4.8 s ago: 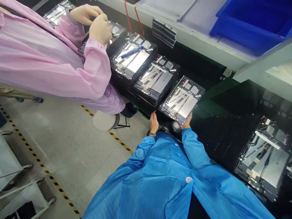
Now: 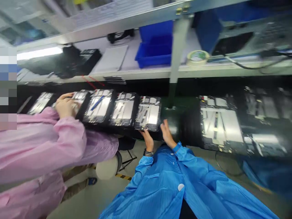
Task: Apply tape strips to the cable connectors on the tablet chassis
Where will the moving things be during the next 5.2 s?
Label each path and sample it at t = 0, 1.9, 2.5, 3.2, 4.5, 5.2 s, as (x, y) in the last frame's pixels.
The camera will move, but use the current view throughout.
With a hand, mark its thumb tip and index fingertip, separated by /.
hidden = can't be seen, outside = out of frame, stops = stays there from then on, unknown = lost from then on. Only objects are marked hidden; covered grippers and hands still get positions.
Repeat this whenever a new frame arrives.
white tape strip: hidden hidden (256, 95) (236, 93) (226, 105) (225, 105)
white tape strip: hidden hidden (280, 89) (249, 81) (231, 82) (230, 82)
left hand: (145, 130)/(141, 127) (202, 97)/(199, 93) (238, 104)/(234, 95) (237, 104)/(230, 97) (235, 104)/(225, 101) (232, 105)/(225, 101)

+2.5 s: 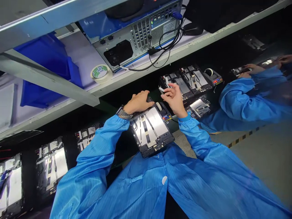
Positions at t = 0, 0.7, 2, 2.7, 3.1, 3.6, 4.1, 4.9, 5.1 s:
open tablet chassis: (149, 127) (149, 127) (149, 127) (149, 127) (149, 127) (149, 127) (147, 128) (145, 131) (147, 131)
white tape strip: (162, 89) (149, 93) (149, 106) (149, 106) (150, 106) (151, 105) (149, 106) hidden hidden
white tape strip: (167, 82) (149, 82) (138, 87) (137, 88) (135, 87) (153, 81) (150, 81) (114, 99) (112, 102)
left hand: (154, 103)/(151, 94) (151, 105)/(149, 98) (149, 106)/(147, 102) (148, 107)/(148, 103) (149, 107)/(148, 103) (151, 108)/(147, 102) (141, 104)/(142, 96) (129, 118)/(126, 106) (129, 118)/(126, 107)
right hand: (161, 95)/(167, 84) (150, 104)/(149, 85) (149, 106)/(139, 91) (149, 107)/(138, 91) (149, 107)/(139, 89) (151, 100)/(154, 84) (148, 104)/(150, 84) (132, 112)/(117, 102) (131, 112)/(115, 104)

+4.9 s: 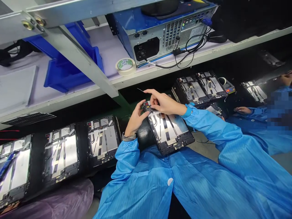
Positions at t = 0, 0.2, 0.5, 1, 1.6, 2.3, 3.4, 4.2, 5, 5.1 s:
white tape strip: (140, 90) (137, 93) (137, 97) (142, 93) (151, 107) (149, 104) (154, 111) (151, 108) hidden hidden
left hand: (150, 111)/(147, 100) (149, 111)/(147, 101) (149, 110)/(147, 101) (149, 110)/(147, 102) (149, 111)/(147, 101) (149, 111)/(148, 103) (148, 111)/(151, 108) (149, 111)/(151, 107) (151, 107)/(149, 101) (148, 110)/(143, 101)
right hand: (155, 106)/(143, 93) (154, 105)/(141, 95) (154, 106)/(141, 99) (155, 106)/(145, 95) (165, 110)/(155, 109) (163, 108)/(153, 107) (160, 114)/(153, 112) (160, 110)/(155, 110) (184, 108)/(178, 103) (185, 117)/(180, 110)

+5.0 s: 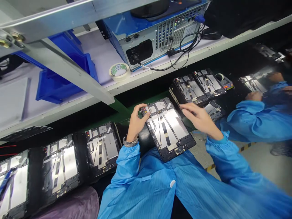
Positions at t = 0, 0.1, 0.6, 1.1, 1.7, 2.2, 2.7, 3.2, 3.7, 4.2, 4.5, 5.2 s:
open tablet chassis: (168, 128) (167, 129) (163, 127) (106, 148) (101, 157) (97, 148) (98, 149) (102, 145) stops
left hand: (149, 112)/(146, 106) (146, 116)/(140, 107) (156, 145)/(139, 129) (94, 154)/(92, 143) (91, 156)/(85, 152) (95, 150)/(84, 149) (108, 143)/(93, 140) (142, 125)/(138, 117) (141, 121)/(137, 115) (144, 120)/(139, 114) (146, 115)/(141, 109) (165, 106)/(164, 104)
right hand: (183, 112)/(176, 107) (185, 121)/(179, 114) (181, 132)/(178, 113) (111, 155)/(113, 148) (108, 165)/(107, 156) (105, 158)/(107, 144) unknown

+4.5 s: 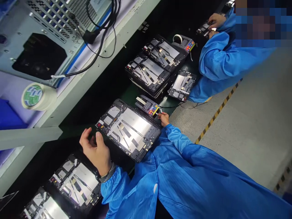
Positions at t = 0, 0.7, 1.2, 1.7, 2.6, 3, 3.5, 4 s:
white tape strip: hidden hidden (159, 110) (159, 110) hidden hidden (120, 109) (121, 109)
white tape strip: (161, 111) (161, 109) hidden hidden (86, 84) (82, 86) (96, 96) (97, 96)
left hand: (100, 133)/(92, 128) (120, 109)/(118, 108) (120, 109)/(120, 110) (120, 109)/(120, 110) (120, 109)/(115, 108) (120, 110)/(112, 107) stops
right hand: (158, 113)/(163, 113) (158, 114)/(162, 112) (157, 113)/(161, 111) (157, 114)/(161, 112) (115, 110)/(92, 86) (116, 109)/(87, 87) (120, 106)/(103, 98) (121, 108)/(103, 99)

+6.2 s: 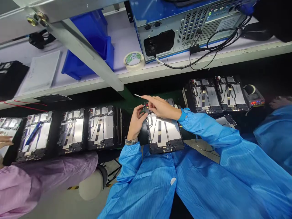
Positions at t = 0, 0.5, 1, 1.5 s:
white tape strip: (138, 96) (138, 99) (149, 100) (148, 109)
right hand: (151, 108)/(141, 98) (152, 108)/(141, 102) (156, 114)/(149, 104) (158, 116)/(150, 112)

